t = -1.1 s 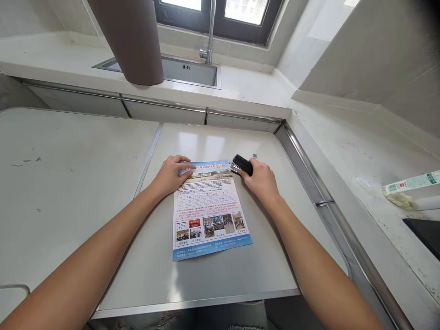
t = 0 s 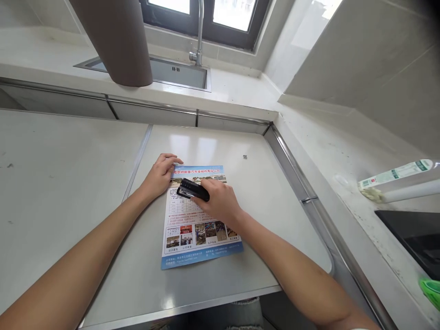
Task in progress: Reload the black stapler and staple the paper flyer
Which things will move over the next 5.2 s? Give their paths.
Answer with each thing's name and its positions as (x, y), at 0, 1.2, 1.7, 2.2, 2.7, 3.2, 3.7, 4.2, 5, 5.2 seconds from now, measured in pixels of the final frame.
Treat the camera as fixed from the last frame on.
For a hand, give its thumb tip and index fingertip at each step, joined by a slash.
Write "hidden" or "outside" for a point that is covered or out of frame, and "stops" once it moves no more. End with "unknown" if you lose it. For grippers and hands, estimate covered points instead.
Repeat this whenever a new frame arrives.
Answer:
black stapler: (193, 191) (250, 189) (250, 189) (250, 189) (250, 189) (250, 189) (250, 189) (204, 189) (154, 185) (157, 185)
blue and white paper flyer: (199, 215) (251, 211) (243, 211) (249, 209) (249, 209) (249, 209) (249, 209) (207, 209) (156, 208) (158, 208)
left hand: (173, 166)/(183, 164) (167, 183)/(161, 185) (166, 181)/(163, 184) (166, 182)/(163, 184) (166, 185)/(162, 186) (161, 171)/(153, 173) (135, 165)/(125, 167) (115, 161)/(112, 168) (108, 154)/(108, 167) (109, 157)/(107, 167)
right hand: (195, 196)/(202, 192) (251, 169)/(256, 176) (236, 170)/(244, 174) (239, 170)/(243, 173) (258, 157)/(259, 169) (271, 155)/(267, 165) (240, 167)/(239, 155) (203, 167)/(199, 153) (155, 161)/(159, 140) (177, 147)/(176, 144)

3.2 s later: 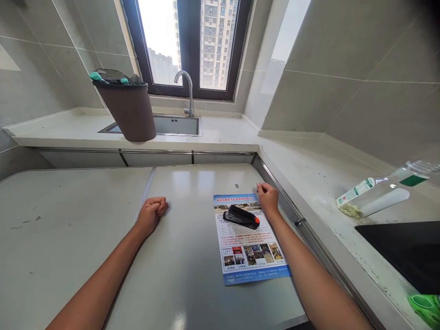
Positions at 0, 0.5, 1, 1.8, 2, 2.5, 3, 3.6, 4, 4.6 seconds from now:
black stapler: (241, 218) (241, 218) (201, 222) (158, 223) stops
blue and white paper flyer: (247, 237) (247, 237) (206, 242) (159, 247) stops
left hand: (164, 210)/(157, 212) (143, 208)/(134, 210) (127, 206)/(123, 212) (123, 201)/(121, 211) (123, 203)/(120, 212) (122, 199)/(115, 205) (125, 198)/(117, 207) (126, 199)/(116, 207) (127, 195)/(116, 207) (127, 199)/(119, 207)
right hand: (258, 183)/(257, 193) (235, 196)/(232, 185) (201, 200)/(197, 187) (158, 200)/(163, 182) (177, 186)/(177, 183) (239, 184)/(250, 194) (236, 193)/(248, 198) (230, 200)/(244, 202) (230, 200)/(244, 202) (222, 204)/(237, 210)

